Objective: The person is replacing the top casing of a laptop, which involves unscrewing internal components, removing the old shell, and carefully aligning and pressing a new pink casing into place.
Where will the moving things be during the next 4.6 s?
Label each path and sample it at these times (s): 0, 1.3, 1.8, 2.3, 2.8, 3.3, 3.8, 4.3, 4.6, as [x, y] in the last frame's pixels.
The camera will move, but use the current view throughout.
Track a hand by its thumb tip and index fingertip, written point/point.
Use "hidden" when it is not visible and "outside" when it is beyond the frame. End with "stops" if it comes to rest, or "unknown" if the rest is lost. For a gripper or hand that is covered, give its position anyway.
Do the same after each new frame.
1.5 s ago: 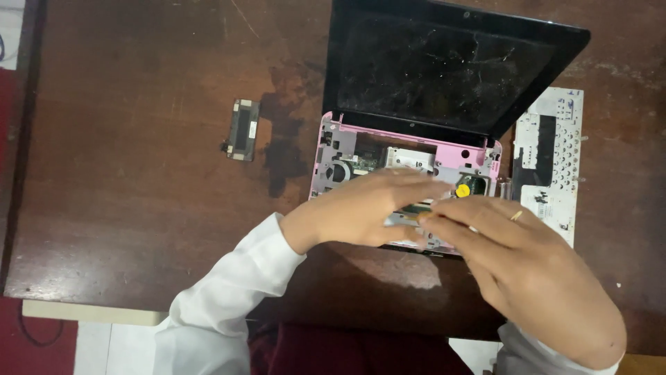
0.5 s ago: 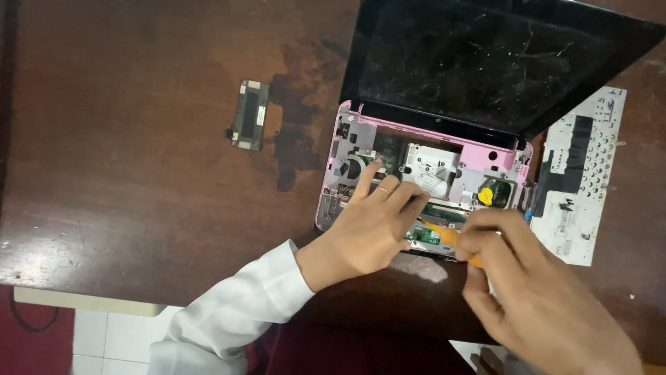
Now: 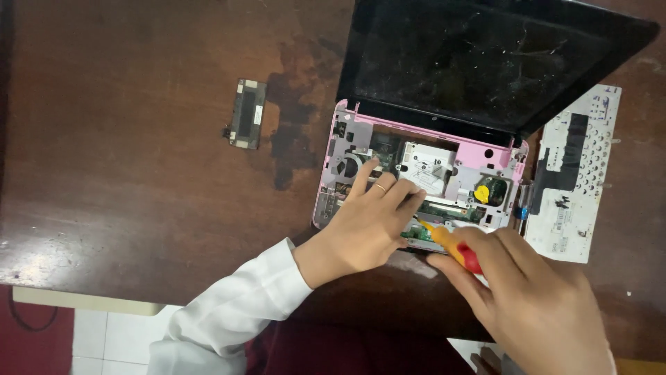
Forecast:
orange screwdriver with red cap: [447, 242] [419, 239] [413, 240] [427, 237] [445, 227] [466, 234] [519, 214] [488, 198] [492, 195]
left hand: [406, 241]/[420, 196] [450, 250]/[446, 232] [443, 250]/[444, 231] [445, 247]/[456, 221] [395, 254]/[411, 160] [364, 233]/[376, 187] [378, 256]/[377, 206] [358, 215]/[345, 226] [352, 197]/[355, 208]

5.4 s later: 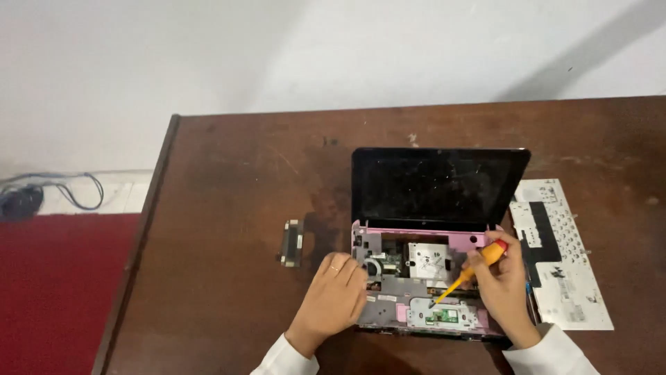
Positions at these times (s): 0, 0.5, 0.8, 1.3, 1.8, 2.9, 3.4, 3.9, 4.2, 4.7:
orange screwdriver with red cap: [477, 265] [479, 265] [490, 277] [478, 308] [478, 292] [473, 327] [473, 315] [465, 368] [473, 357] [475, 361]
left hand: [364, 286]/[362, 284] [388, 299]/[390, 301] [388, 298]/[395, 295] [387, 298]/[395, 303] [378, 290]/[384, 291] [376, 309]/[367, 318] [371, 299]/[371, 317] [390, 313]/[388, 310] [388, 314]/[388, 313] [394, 316]/[393, 320]
right hand: [474, 254]/[486, 238] [483, 257]/[499, 236] [496, 274]/[519, 260] [485, 312]/[511, 302] [482, 289]/[511, 296] [474, 334]/[481, 319] [464, 309]/[450, 309] outside/[459, 358] outside/[472, 350] outside/[484, 355]

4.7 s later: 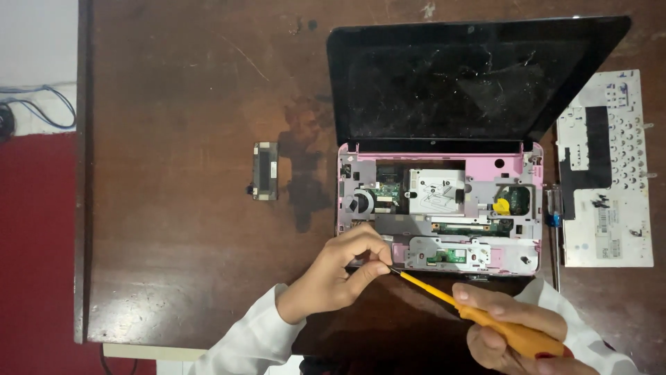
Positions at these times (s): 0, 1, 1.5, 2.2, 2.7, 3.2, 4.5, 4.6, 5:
orange screwdriver with red cap: [485, 319] [542, 253] [544, 249] [533, 264] [528, 260] [534, 263] [526, 258] [533, 259] [532, 261]
left hand: [388, 263]/[386, 267] [377, 244]/[391, 229] [383, 245]/[390, 229] [381, 243]/[392, 229] [477, 274]/[483, 249] [527, 267]/[522, 254] [515, 283]/[548, 244] [520, 283]/[536, 246] [514, 256]/[530, 254]
right hand: [528, 347]/[499, 314] [559, 244]/[571, 273] [552, 242]/[578, 264] [547, 293]/[519, 284] [486, 266]/[506, 267] [531, 296]/[525, 275] [533, 282]/[546, 264] [526, 280]/[575, 265] [562, 298]/[538, 260]

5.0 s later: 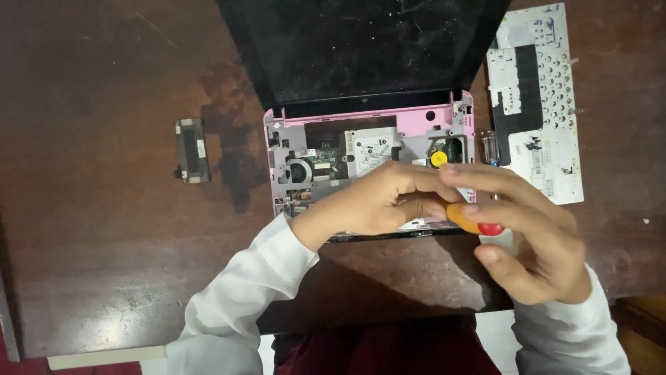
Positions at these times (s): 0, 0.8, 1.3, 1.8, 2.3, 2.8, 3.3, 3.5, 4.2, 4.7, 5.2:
orange screwdriver with red cap: [461, 215] [458, 210] [456, 222] [460, 208] [469, 211] [467, 216] [459, 219] [457, 218] [464, 195] [480, 186] [426, 223]
left hand: [447, 212]/[463, 208] [451, 208]/[468, 202] [382, 218]/[388, 214] [295, 224]/[294, 223] [299, 214]/[294, 217] [307, 219]/[298, 218] [304, 219]/[315, 225] [303, 217]/[315, 226] [306, 212]/[314, 221] [306, 217]/[308, 226] [298, 227]/[295, 226]
right hand: [485, 247]/[461, 212] [495, 240]/[470, 203] [463, 264]/[478, 225] [476, 244]/[484, 200] [463, 200]/[462, 222] [464, 225]/[464, 224] [469, 232]/[468, 222] [461, 224]/[470, 222] [475, 190]/[505, 171] [507, 181]/[536, 162] [463, 221]/[480, 209]

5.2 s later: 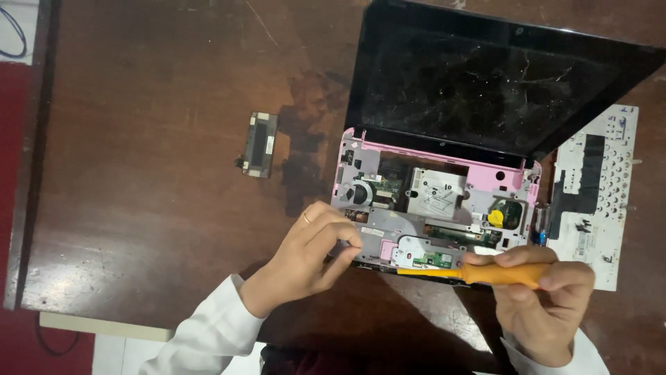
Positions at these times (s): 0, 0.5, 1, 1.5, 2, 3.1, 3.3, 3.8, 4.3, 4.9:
orange screwdriver with red cap: [481, 274] [437, 261] [434, 258] [434, 259] [469, 271] [485, 271] [478, 284] [451, 308] [404, 275] [436, 287]
left hand: [359, 248]/[356, 246] [350, 239]/[351, 238] [353, 241]/[355, 242] [352, 243]/[355, 247] [369, 271]/[367, 275] [387, 291]/[371, 210] [386, 271]/[378, 214] [380, 261]/[378, 214] [383, 273]/[373, 215] [411, 339]/[413, 268]
right hand: [521, 283]/[542, 276] [465, 267]/[475, 259] [465, 268]/[477, 260] [464, 268]/[479, 261] [488, 282]/[525, 266] [464, 273]/[544, 252] [456, 277]/[532, 299] [460, 320]/[427, 283] [434, 312]/[407, 287] [412, 275]/[471, 316]

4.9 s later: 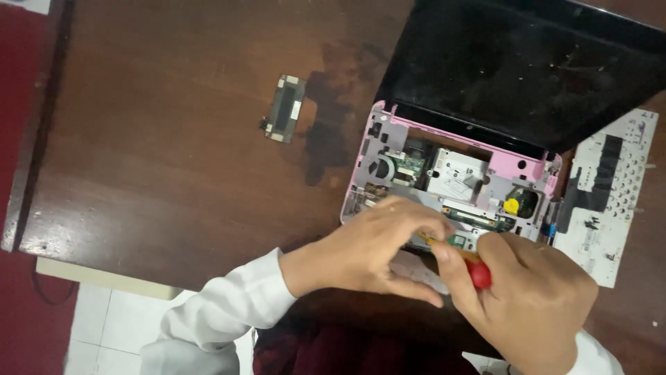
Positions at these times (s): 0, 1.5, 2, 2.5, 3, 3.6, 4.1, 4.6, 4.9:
orange screwdriver with red cap: [463, 259] [459, 252] [457, 260] [453, 268] [454, 252] [463, 243] [456, 272] [441, 236] [454, 245]
left hand: [435, 307]/[442, 240] [443, 252]/[470, 240] [447, 274]/[467, 238] [441, 258]/[455, 254] [437, 242]/[453, 228] [409, 202]/[416, 192] [415, 202]/[419, 193] [408, 205]/[412, 192] [408, 207]/[413, 193]
right hand: [441, 245]/[495, 290] [482, 303]/[446, 249] [431, 270]/[500, 282] [456, 321]/[450, 257] [476, 295]/[451, 254] [436, 254]/[474, 201] [465, 309]/[460, 295] [457, 256]/[461, 247] [459, 271]/[458, 240]

